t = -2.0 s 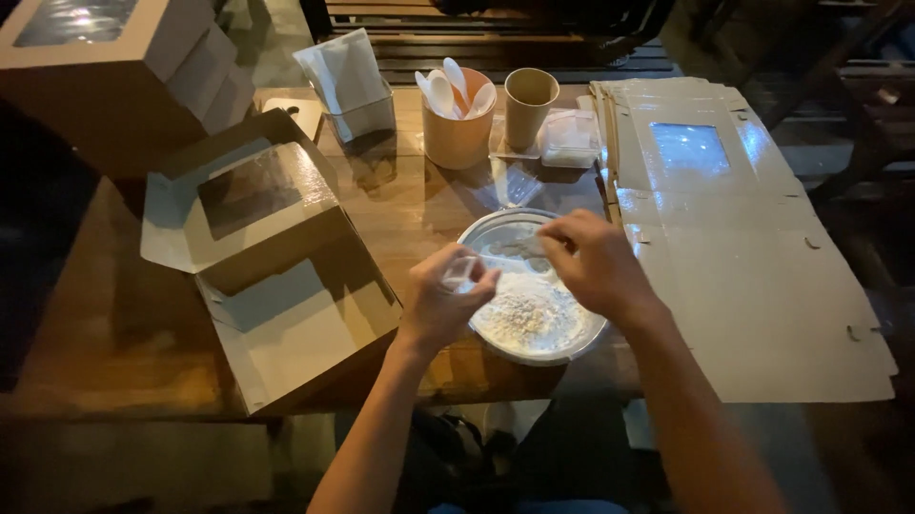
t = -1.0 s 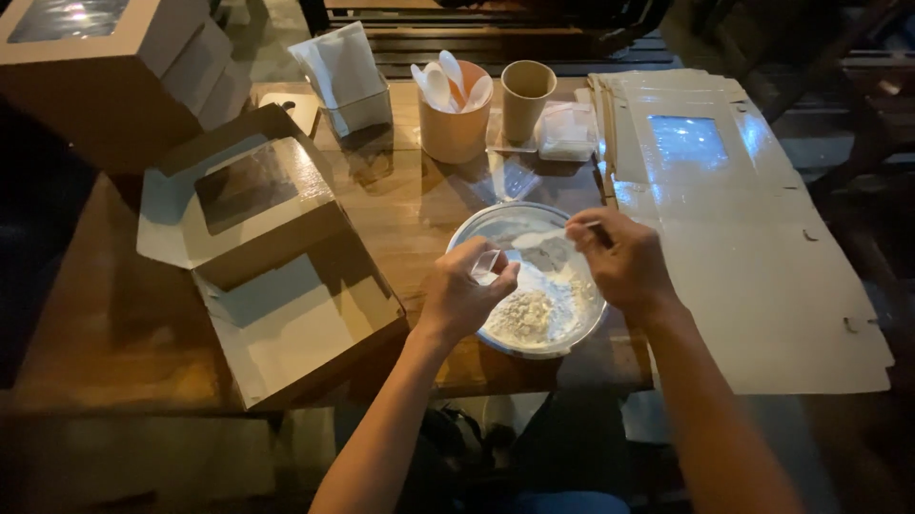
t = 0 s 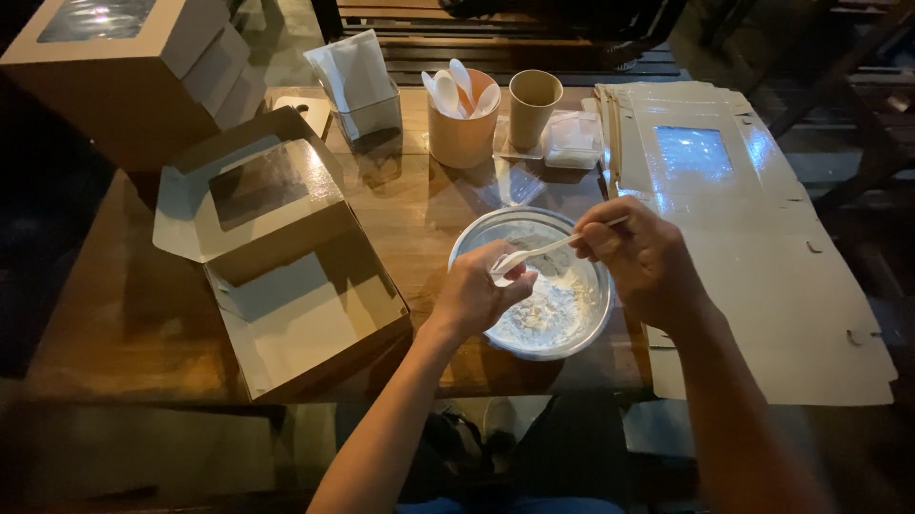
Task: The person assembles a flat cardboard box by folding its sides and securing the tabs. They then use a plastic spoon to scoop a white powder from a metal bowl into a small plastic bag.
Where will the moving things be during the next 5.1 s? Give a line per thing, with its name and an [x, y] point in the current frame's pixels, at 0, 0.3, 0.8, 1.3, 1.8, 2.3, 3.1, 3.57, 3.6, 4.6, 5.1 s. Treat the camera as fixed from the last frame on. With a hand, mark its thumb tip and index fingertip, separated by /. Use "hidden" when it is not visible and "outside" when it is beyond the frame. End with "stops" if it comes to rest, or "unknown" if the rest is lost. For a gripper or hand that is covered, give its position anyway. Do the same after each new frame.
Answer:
small clear plastic zip bag: [503, 271] [511, 273] [527, 262] [524, 263] [540, 253] [561, 228] [516, 227] [480, 221] [480, 220] [422, 223] [484, 206]
white plastic spoon: [550, 247] [536, 256] [563, 242] [571, 246] [593, 238] [604, 224] [612, 236] [581, 263] [580, 263] [580, 264] [571, 249]
left hand: [537, 278]/[522, 270] [543, 284]/[527, 270] [534, 268]/[544, 255] [546, 275]/[553, 251] [563, 259]/[568, 248] [577, 227]/[586, 237] [527, 231]/[534, 232] [500, 224]/[499, 202] [500, 225]/[497, 201] [438, 226]/[433, 202] [506, 214]/[496, 184]
right hand: [589, 224]/[579, 232] [546, 244]/[546, 248] [584, 221]/[576, 234] [608, 226]/[592, 237] [636, 222]/[623, 230] [643, 218]/[631, 218] [678, 238]/[666, 244] [630, 269]/[620, 269] [628, 269]/[618, 271] [622, 263]/[609, 272] [608, 252]/[602, 256]

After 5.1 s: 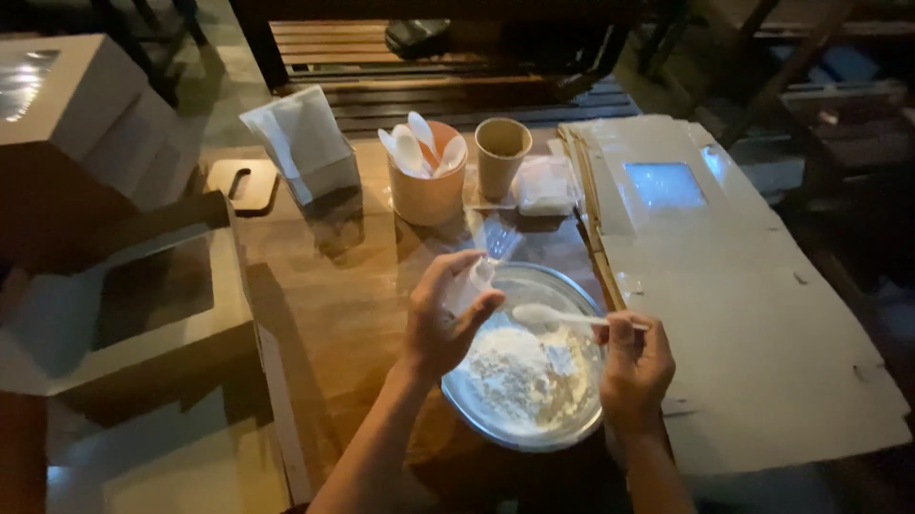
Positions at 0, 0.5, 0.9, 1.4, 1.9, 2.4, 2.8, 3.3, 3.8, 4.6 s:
white plastic spoon: [572, 318] [562, 302] [562, 284] [519, 287] [572, 284] [584, 292] [595, 293] [594, 296] [597, 299] [589, 293]
left hand: [497, 295]/[480, 256] [489, 290]/[466, 249] [497, 296]/[472, 251] [497, 299]/[473, 255] [507, 301]/[482, 258] [508, 303]/[483, 259] [509, 302]/[483, 258] [510, 308]/[486, 260] stops
right hand: [616, 322]/[607, 324] [601, 300]/[599, 307] [590, 268]/[592, 275] [524, 267]/[525, 279] [618, 248]/[617, 259] [635, 267]/[630, 274] [645, 271]/[640, 276] [643, 274]/[638, 278] [639, 277]/[635, 283] [644, 268]/[639, 275]

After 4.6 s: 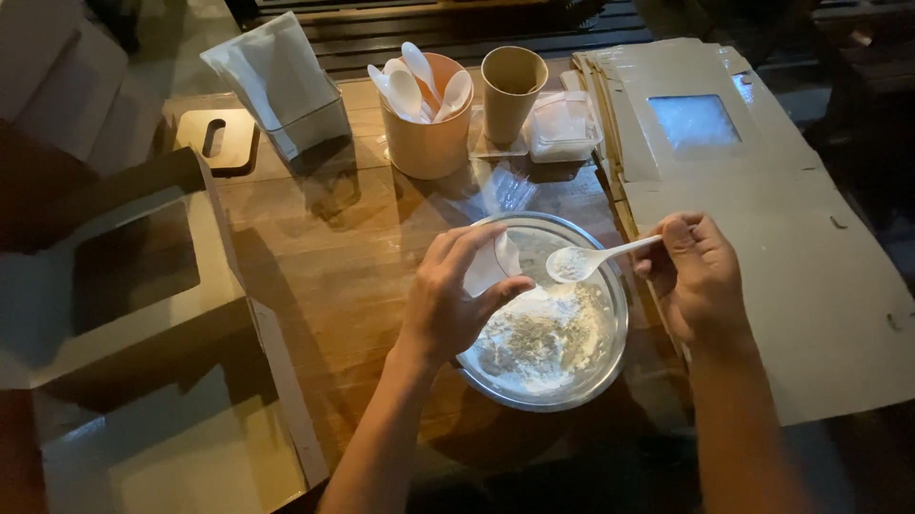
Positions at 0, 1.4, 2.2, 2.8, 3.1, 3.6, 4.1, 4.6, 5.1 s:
small clear plastic zip bag: [490, 264] [485, 279] [497, 271] [489, 287] [484, 278] [466, 250] [486, 203] [488, 225] [508, 235]
white plastic spoon: [612, 251] [533, 259] [554, 258] [542, 271] [606, 229] [580, 245] [551, 253] [594, 258] [637, 228]
left hand: [530, 281]/[503, 223] [486, 256]/[524, 257] [473, 257]/[515, 258] [486, 268]/[529, 273] [479, 261]/[519, 264] [451, 227]/[492, 217] [473, 175]/[509, 167] [475, 198]/[512, 189] [501, 242]/[529, 203]
right hand: [678, 222]/[670, 230] [578, 255]/[565, 247] [608, 253]/[595, 238] [590, 262]/[575, 255] [700, 203]/[696, 200] [615, 216]/[613, 230] [575, 219]/[571, 235] [654, 218]/[644, 235] [717, 195]/[697, 214]

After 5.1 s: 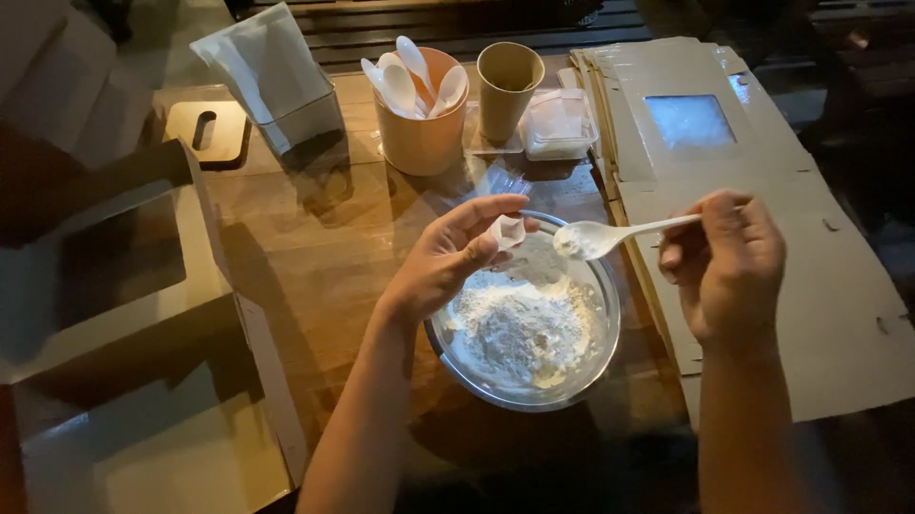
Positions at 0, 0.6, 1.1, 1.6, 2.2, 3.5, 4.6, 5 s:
small clear plastic zip bag: [502, 236] [511, 270] [510, 271] [499, 263] [489, 244] stops
white plastic spoon: [632, 230] [611, 216] [602, 218] [567, 224] [587, 243] [608, 245] [565, 202] [626, 194]
left hand: [494, 242]/[524, 204] [502, 254]/[551, 233] [499, 239]/[552, 235] [483, 230]/[548, 222] [468, 210]/[525, 207] [469, 213]/[523, 207] [474, 220]/[534, 218] [469, 219]/[530, 212]
right hand: [713, 198]/[693, 217] [703, 179]/[680, 191] [681, 185]/[664, 192] [639, 216]/[628, 211] [627, 220]/[617, 226] [677, 211]/[657, 223] [649, 158]/[637, 168] [711, 160]/[698, 167]

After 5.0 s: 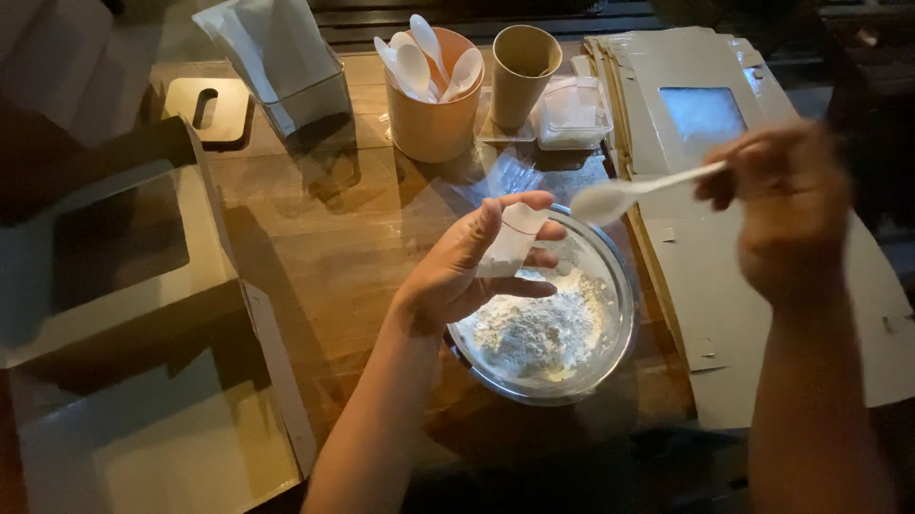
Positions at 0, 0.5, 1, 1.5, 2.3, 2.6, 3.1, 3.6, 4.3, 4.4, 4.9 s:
white plastic spoon: [650, 186] [610, 250] [613, 255] [645, 223] [624, 188] [621, 256] [587, 250] [591, 250] [578, 279] [556, 295] [604, 233]
left hand: [490, 207]/[549, 202] [497, 205]/[547, 203] [497, 204]/[549, 204] [497, 212]/[549, 206] [490, 215]/[557, 211] [478, 197]/[539, 193] [474, 196]/[539, 193] [473, 196]/[540, 193] [482, 202]/[542, 198] stops
right hand: [743, 153]/[728, 159] [656, 213]/[644, 231] [668, 215]/[644, 235] [731, 186]/[709, 197] [740, 162]/[732, 169] [695, 214]/[674, 234] [641, 214]/[628, 229] [642, 216]/[627, 229] [626, 249]/[614, 250] [587, 263]/[579, 274] [662, 204]/[655, 211]

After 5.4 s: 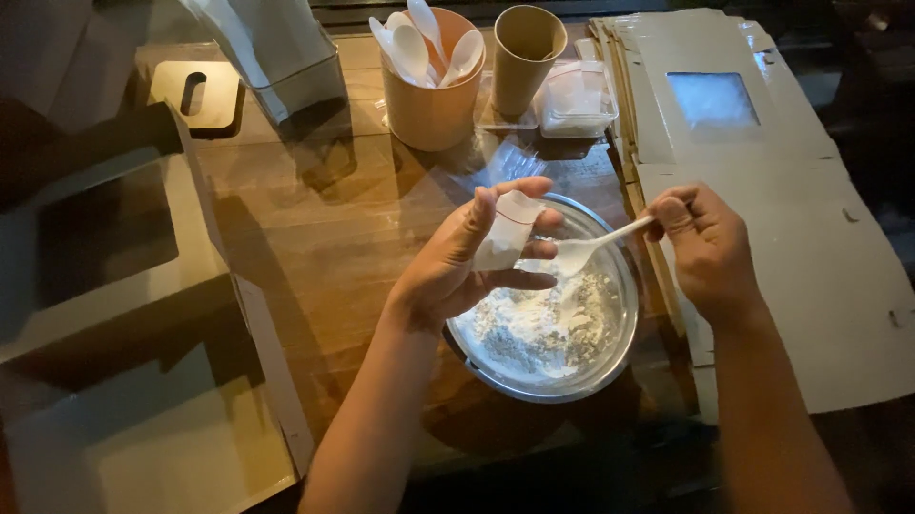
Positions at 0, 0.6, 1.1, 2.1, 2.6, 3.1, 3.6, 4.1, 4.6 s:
white plastic spoon: [608, 238] [661, 199] [608, 181] [598, 241] [613, 244] [664, 191] [605, 182] [633, 210] [599, 241]
left hand: [484, 193]/[546, 189] [483, 196]/[544, 188] [491, 210]/[562, 202] [487, 195]/[548, 191] [485, 193]/[549, 191] [489, 197]/[553, 192] [488, 209]/[566, 199] [491, 203]/[555, 196] [500, 203]/[555, 199]
right hand: [660, 204]/[646, 217] [764, 165]/[738, 175] [719, 139]/[710, 136] [642, 210]/[635, 221] [675, 209]/[651, 222] [775, 159]/[744, 170] [720, 137]/[707, 145] [714, 181]/[698, 190] [647, 215]/[636, 222]

